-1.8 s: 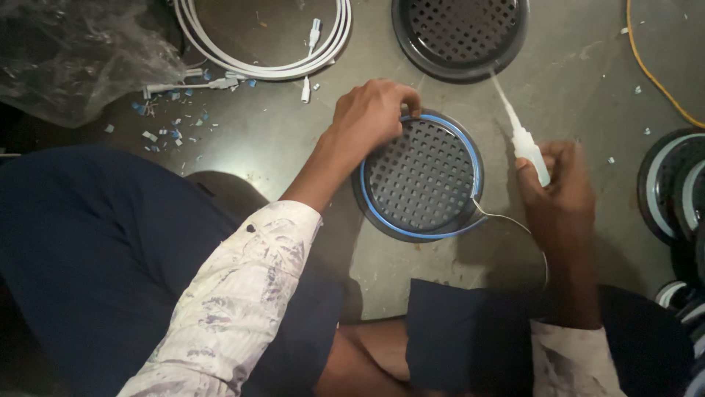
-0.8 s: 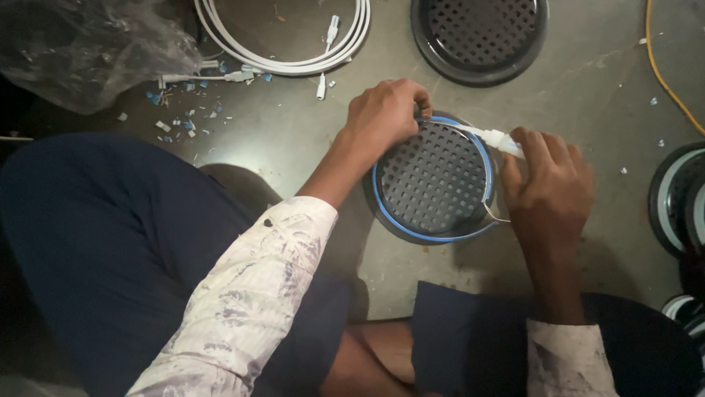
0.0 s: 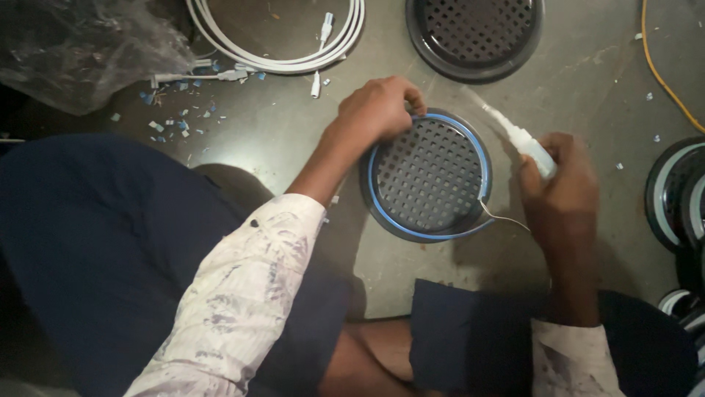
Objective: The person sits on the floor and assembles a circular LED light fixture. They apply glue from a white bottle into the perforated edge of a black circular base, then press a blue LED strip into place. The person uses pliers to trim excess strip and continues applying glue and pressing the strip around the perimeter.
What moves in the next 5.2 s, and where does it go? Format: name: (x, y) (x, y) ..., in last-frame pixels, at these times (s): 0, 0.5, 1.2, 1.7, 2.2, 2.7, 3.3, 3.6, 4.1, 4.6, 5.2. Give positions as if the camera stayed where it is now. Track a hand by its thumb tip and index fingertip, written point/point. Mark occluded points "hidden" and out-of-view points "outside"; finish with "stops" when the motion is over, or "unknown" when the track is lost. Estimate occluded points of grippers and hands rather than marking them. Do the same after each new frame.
white glue bottle with long nozzle: (531, 150) (504, 154) (516, 153) (510, 140) (501, 133) (521, 136) (491, 157) (498, 148) (498, 135) (495, 130) (518, 142)
left hand: (401, 120)/(420, 111) (401, 105)/(383, 93) (400, 107)/(422, 97) (404, 104)/(421, 94) (407, 99)/(422, 94) (402, 110)/(421, 95) (385, 109)/(376, 99) (396, 106)/(409, 97) (395, 112)/(414, 96) (397, 106)/(415, 99) (377, 106)/(377, 95)
right hand: (527, 159)/(542, 146) (502, 158)/(516, 155) (510, 159)/(524, 150) (508, 151)/(522, 131) (506, 144)/(516, 128) (519, 147)/(535, 134) (486, 164)/(501, 153) (499, 159)/(512, 141) (499, 149)/(511, 125) (498, 145)/(511, 125) (513, 148)/(527, 137)

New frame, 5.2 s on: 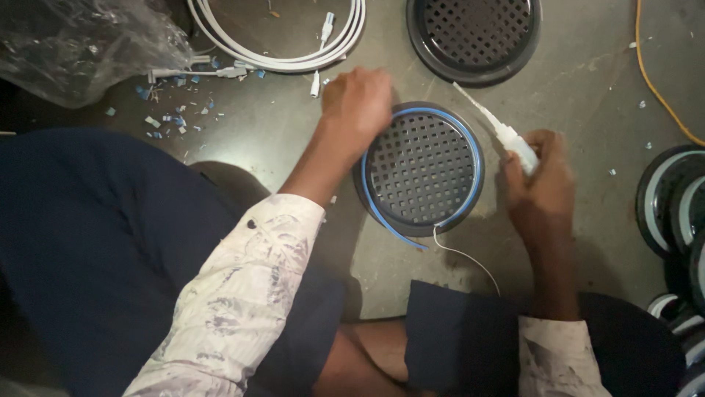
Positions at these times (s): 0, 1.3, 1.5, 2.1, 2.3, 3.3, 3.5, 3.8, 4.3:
white glue bottle with long nozzle: (517, 148) (508, 150) (499, 145) (496, 140) (507, 145) (511, 159) (517, 156) (508, 150) (494, 138)
left hand: (378, 107)/(378, 96) (399, 118)/(418, 106) (399, 120)/(415, 107) (399, 121)/(416, 107) (399, 124)/(416, 107) (412, 111)/(430, 99) (405, 121)/(426, 110) stops
right hand: (512, 154)/(526, 143) (507, 161)/(522, 148) (501, 159)/(513, 137) (502, 154)/(513, 139) (506, 156)/(520, 141) (509, 170)/(520, 150) (517, 166)/(526, 145) (509, 161)/(518, 140) (499, 155)/(505, 132)

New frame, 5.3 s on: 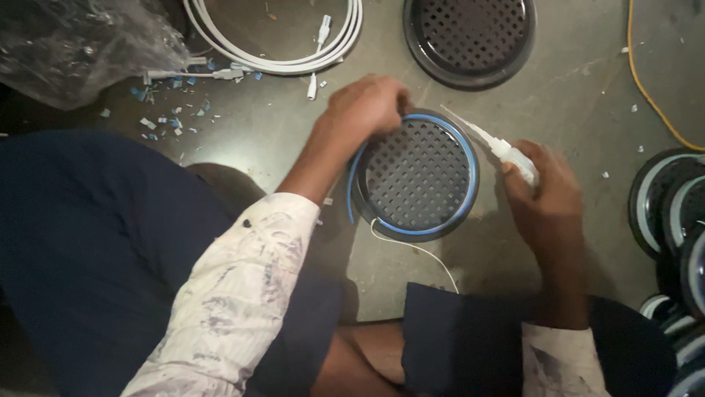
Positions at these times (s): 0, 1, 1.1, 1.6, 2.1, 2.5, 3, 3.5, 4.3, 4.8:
white glue bottle with long nozzle: (515, 161) (505, 161) (507, 159) (498, 146) (512, 158) (485, 172) (499, 162) (490, 155) (508, 152) (476, 156)
left hand: (392, 122)/(402, 109) (398, 125)/(422, 106) (397, 123)/(424, 107) (403, 124)/(424, 106) (400, 123)/(409, 101) (396, 109)/(393, 102) (398, 117)/(413, 107) (397, 115)/(415, 107) (398, 121)/(415, 106) (381, 140)/(371, 106)
right hand: (510, 163)/(517, 146) (503, 172)/(513, 151) (506, 171)/(516, 151) (501, 159)/(510, 136) (507, 160)/(518, 147) (483, 178)/(491, 166) (495, 168)/(506, 148) (491, 167)/(500, 147) (509, 164)/(521, 146) (472, 163)/(475, 158)

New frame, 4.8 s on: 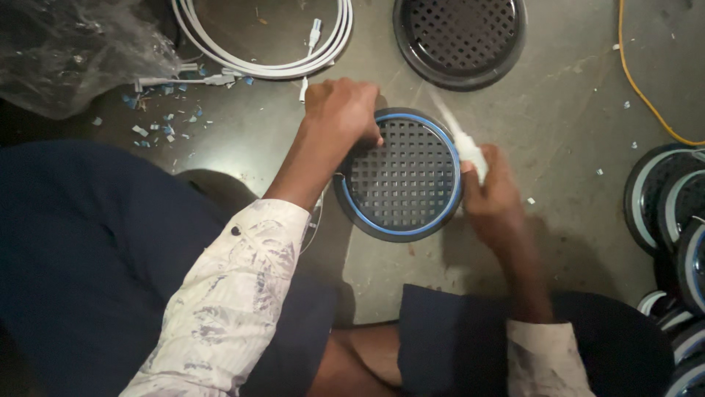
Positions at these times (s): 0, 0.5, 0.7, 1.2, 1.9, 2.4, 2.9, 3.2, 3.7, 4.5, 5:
white glue bottle with long nozzle: (470, 156) (485, 172) (502, 164) (494, 160) (487, 151) (496, 168) (494, 180) (529, 149) (514, 159) (535, 138) (542, 146)
left hand: (375, 142)/(364, 108) (399, 114)/(405, 100) (397, 115)/(409, 107) (393, 115)/(413, 107) (391, 121)/(411, 109) (381, 136)/(375, 108) (382, 106)/(390, 97) (372, 110)/(380, 104) (376, 117)/(378, 105) (371, 109)/(369, 103) (365, 113)/(367, 103)
right hand: (467, 163)/(470, 157) (484, 185)/(490, 178) (496, 168)/(505, 156) (494, 169)/(505, 150) (492, 166)/(505, 146) (489, 169)/(500, 159) (488, 193)/(497, 184) (519, 160)/(532, 145) (500, 166)/(520, 157) (510, 148)/(525, 144) (532, 172)/(540, 159)

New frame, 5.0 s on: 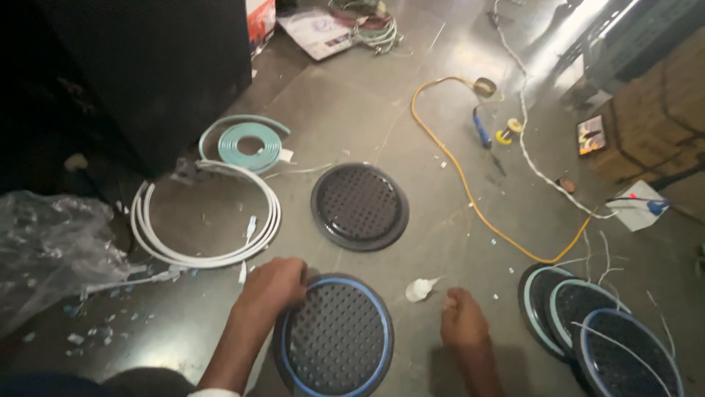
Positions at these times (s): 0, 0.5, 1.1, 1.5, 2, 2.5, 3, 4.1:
black perforated round base with blue LED strip: (335, 336) (339, 320) (339, 343) (345, 324) (350, 316) (352, 323) (350, 328) (355, 335)
left hand: (298, 289)/(300, 281) (299, 284)/(299, 280) (298, 291)/(298, 286) (307, 279)/(304, 275) (308, 290)/(308, 270) (323, 323)/(313, 281) (314, 321)/(306, 287) (346, 300)/(359, 280)
right hand: (449, 306)/(451, 294) (441, 310)/(447, 302) (443, 314)/(447, 306) (433, 315)/(443, 307) (400, 333)/(408, 315) (386, 363)/(394, 340) (404, 340)/(409, 330) (391, 300)/(382, 287)

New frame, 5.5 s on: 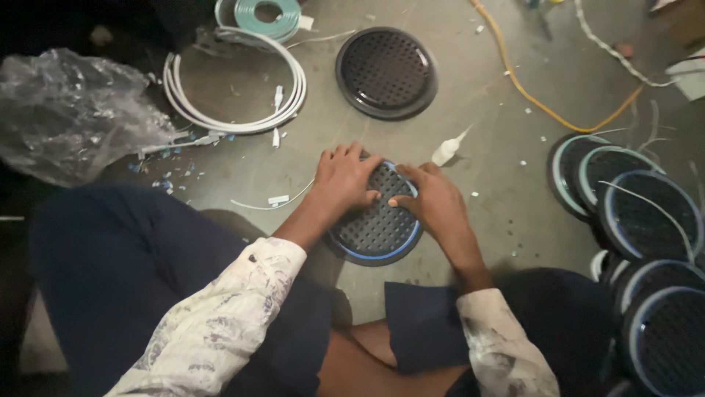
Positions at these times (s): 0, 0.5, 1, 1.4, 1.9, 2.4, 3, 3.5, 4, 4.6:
black perforated round base with blue LED strip: (373, 212) (378, 216) (371, 227) (367, 215) (373, 224) (375, 206) (372, 248) (365, 240) (377, 223) (380, 216)
left hand: (376, 199)/(381, 160) (378, 205)/(380, 164) outside outside outside outside outside (342, 228)/(338, 198) (361, 202)/(347, 182) (353, 204)/(346, 177)
right hand: (394, 204)/(400, 165) (397, 208)/(407, 173) (393, 224)/(403, 191) (392, 216)/(403, 182) (393, 217)/(407, 182) (398, 203)/(412, 168) (393, 236)/(406, 205) (389, 229)/(398, 198) (399, 215)/(407, 180) (405, 209)/(412, 172)

